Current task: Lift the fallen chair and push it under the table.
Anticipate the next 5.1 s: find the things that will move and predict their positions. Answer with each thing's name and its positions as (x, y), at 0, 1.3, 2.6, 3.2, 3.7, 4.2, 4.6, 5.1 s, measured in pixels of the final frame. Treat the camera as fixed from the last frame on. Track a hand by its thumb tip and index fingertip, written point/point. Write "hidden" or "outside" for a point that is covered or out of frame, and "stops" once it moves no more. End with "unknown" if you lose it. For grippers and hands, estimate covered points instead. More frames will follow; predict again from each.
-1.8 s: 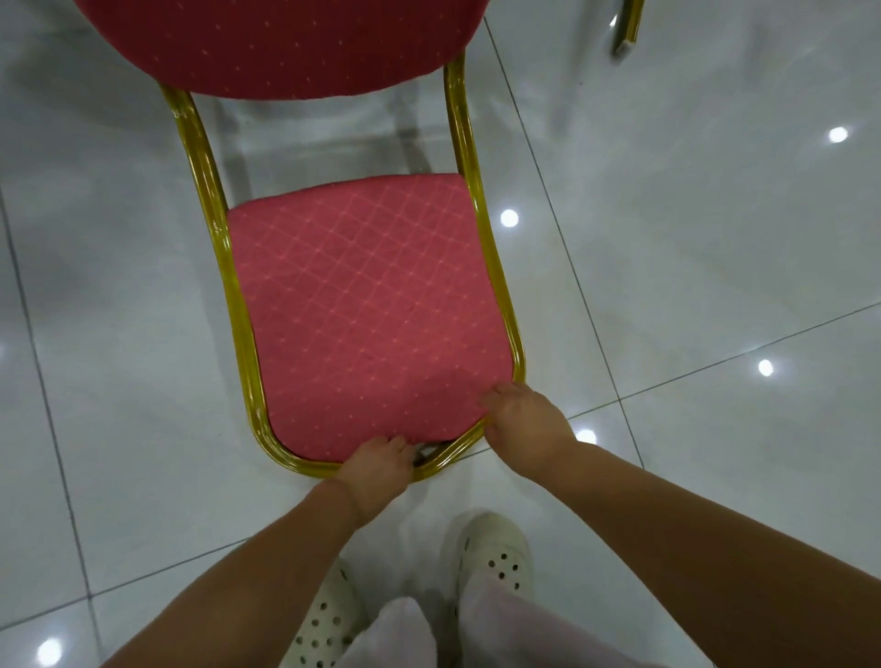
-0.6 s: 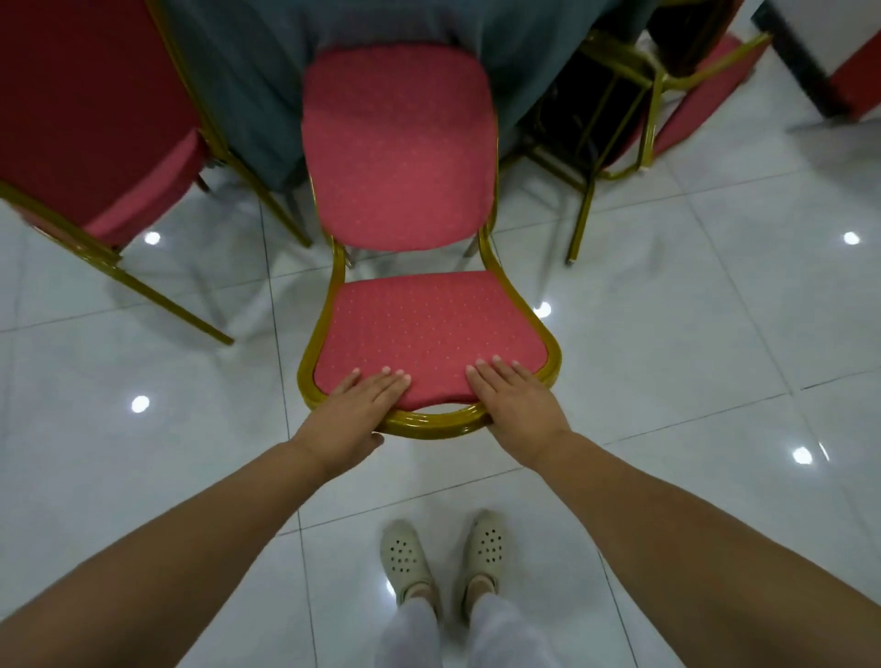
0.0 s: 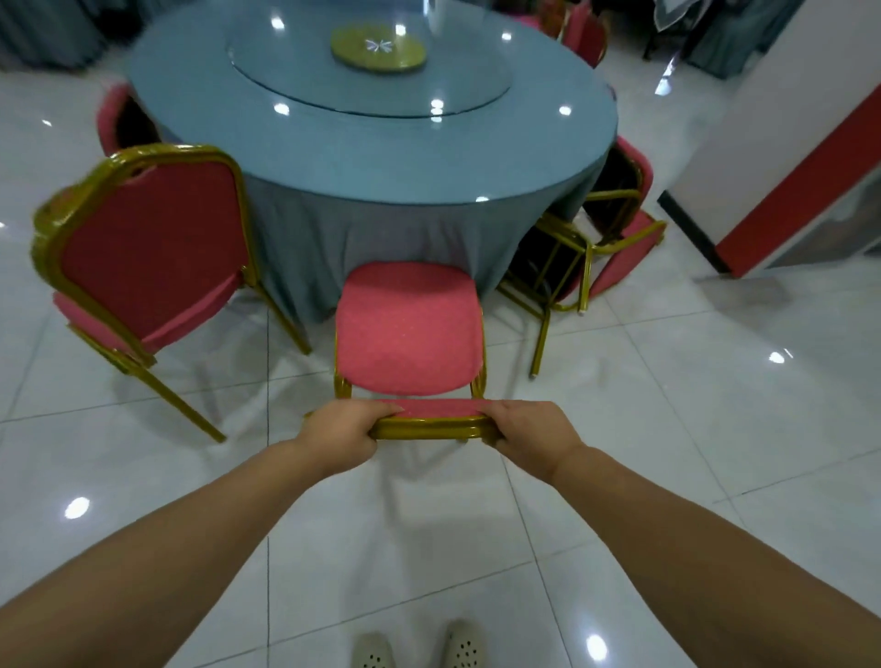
red chair with gold frame: (410, 365) (418, 312) (444, 307) stops
left hand: (371, 433)/(411, 408) (427, 277)/(411, 275) (636, 190)/(636, 196) (753, 194)/(750, 199) (758, 142)/(757, 147) (758, 137)/(758, 141) (737, 147)/(737, 149) (685, 180)/(685, 182)
right hand: (482, 426)/(478, 412) (477, 251)/(492, 273) (671, 209)/(662, 220) (808, 212)/(794, 218) (816, 162)/(803, 168) (803, 145)/(792, 151) (773, 146)/(766, 153) (718, 170)/(713, 175)

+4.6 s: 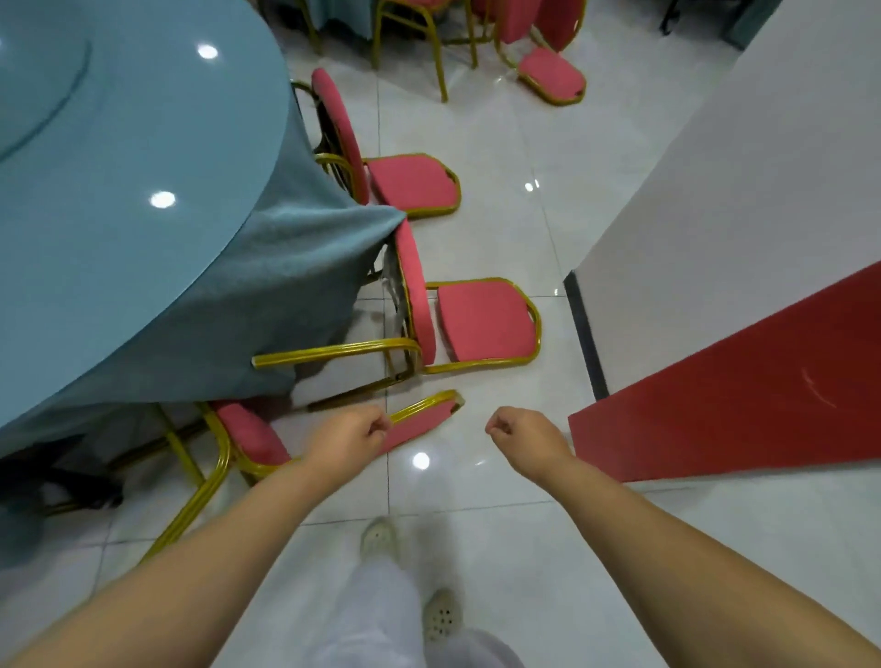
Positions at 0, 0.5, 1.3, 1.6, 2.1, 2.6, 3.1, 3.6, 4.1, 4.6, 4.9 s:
red chair with gold frame: (262, 448) (262, 448) (285, 450) (282, 453) (285, 451) (259, 461) (174, 530) (166, 522) (160, 532) (161, 536) (202, 440)
left hand: (383, 428)/(391, 428) (406, 387)/(413, 386) (429, 400)/(425, 394) (429, 408)/(423, 400) (429, 401)/(419, 394) (377, 464)/(362, 460) outside outside outside outside (89, 663)/(112, 630)
right hand: (498, 424)/(489, 427) (480, 374)/(471, 381) (479, 380)/(473, 387) (487, 362)/(480, 369) (506, 343)/(486, 344) (465, 385)/(465, 375) (331, 565)/(354, 518) outside outside outside (242, 585)/(255, 572)

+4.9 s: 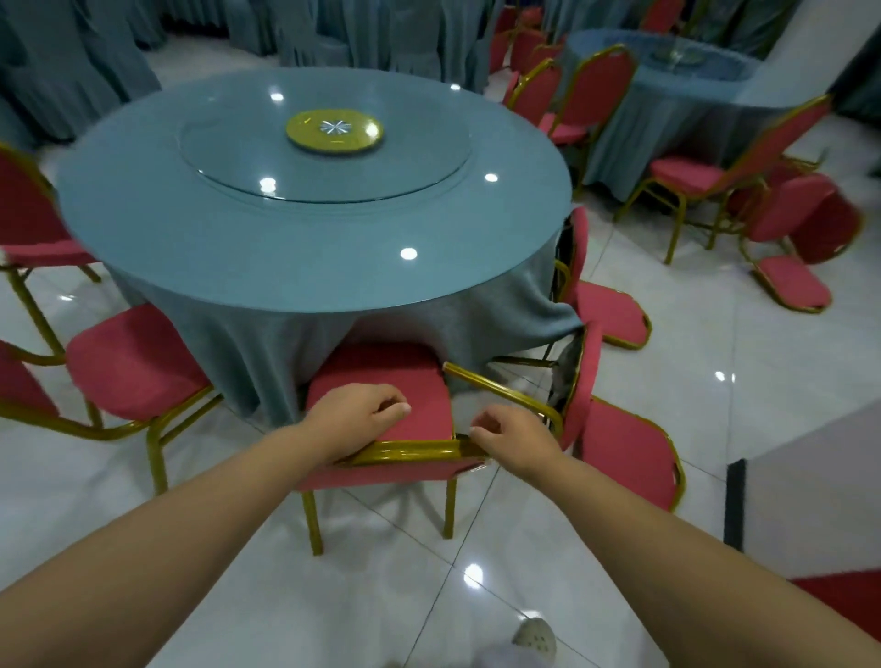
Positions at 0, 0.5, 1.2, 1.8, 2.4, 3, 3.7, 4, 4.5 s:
left hand: (408, 403)/(407, 405) (631, 382)/(624, 386) (729, 335)/(725, 339) (753, 265)/(749, 270) (780, 220)/(778, 225) (705, 184)/(700, 188) (734, 262)/(726, 268) (753, 325)/(749, 330) (697, 420)/(692, 425)
right hand: (468, 427)/(470, 431) (689, 438)/(689, 445) (795, 381)/(784, 386) (828, 297)/(818, 303) (822, 231)/(816, 239) (723, 191)/(731, 188) (708, 237)/(708, 242) (724, 288)/(726, 294) (685, 381)/(685, 385)

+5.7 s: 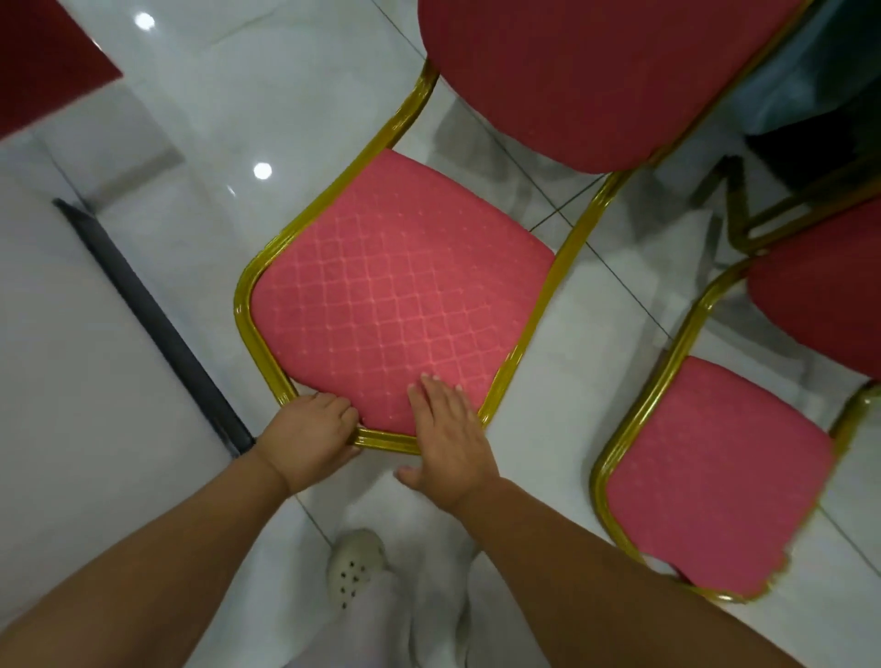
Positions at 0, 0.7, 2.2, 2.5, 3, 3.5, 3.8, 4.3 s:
red chair with gold frame: (496, 193) (552, 120) (602, 9) outside (602, 22) stops

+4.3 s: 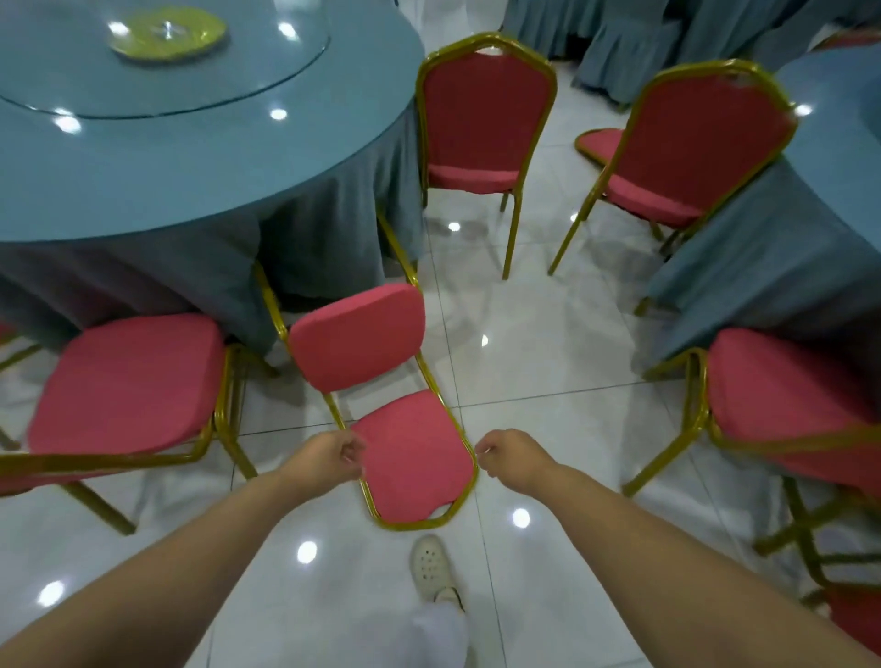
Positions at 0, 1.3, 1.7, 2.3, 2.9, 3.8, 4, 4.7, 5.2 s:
red chair with gold frame: (383, 386) (383, 386) (383, 386) (387, 396) (399, 372) (402, 304) (387, 292) (353, 267) (356, 267)
left hand: (363, 469)/(365, 448) (467, 483)/(454, 477) (454, 502)/(448, 497) (448, 537)/(450, 521) (492, 508)/(489, 507) (496, 337)/(470, 317) (462, 302)/(443, 297) (379, 215)/(361, 219) (391, 203)/(372, 208)
right hand: (484, 454)/(478, 458) (499, 437)/(493, 442) (478, 461)/(474, 464) (483, 467)/(478, 470) (533, 476)/(509, 469) (540, 320)/(526, 304) (504, 271)/(492, 266) (424, 200)/(403, 170) (427, 197)/(406, 169)

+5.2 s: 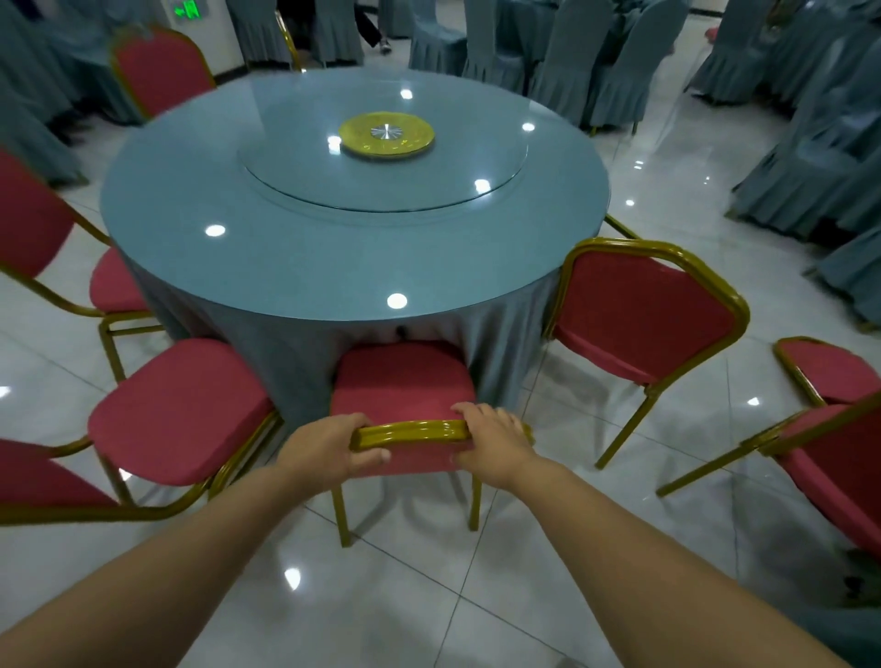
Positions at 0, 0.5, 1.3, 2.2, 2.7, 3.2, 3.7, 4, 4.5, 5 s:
red chair with gold frame: (409, 410) (421, 388) (421, 388) (421, 388) (421, 388) (421, 388) (421, 388) (421, 388) hidden hidden
left hand: (392, 450)/(375, 437) (710, 406)/(659, 371) (807, 291)/(806, 277) (737, 242)/(725, 234) (671, 221)/(661, 216) (636, 224)/(622, 224) (640, 229)/(629, 235) (653, 220)/(641, 223) (702, 201)/(693, 202) (772, 159)/(764, 159)
right hand: (449, 453)/(450, 399) (681, 426)/(670, 383) (823, 326)/(809, 315) (750, 259)/(735, 261) (684, 226)/(676, 232) (635, 234)/(630, 240) (649, 208)/(647, 214) (668, 199)/(662, 205) (733, 187)/(722, 193) (800, 148)/(790, 153)

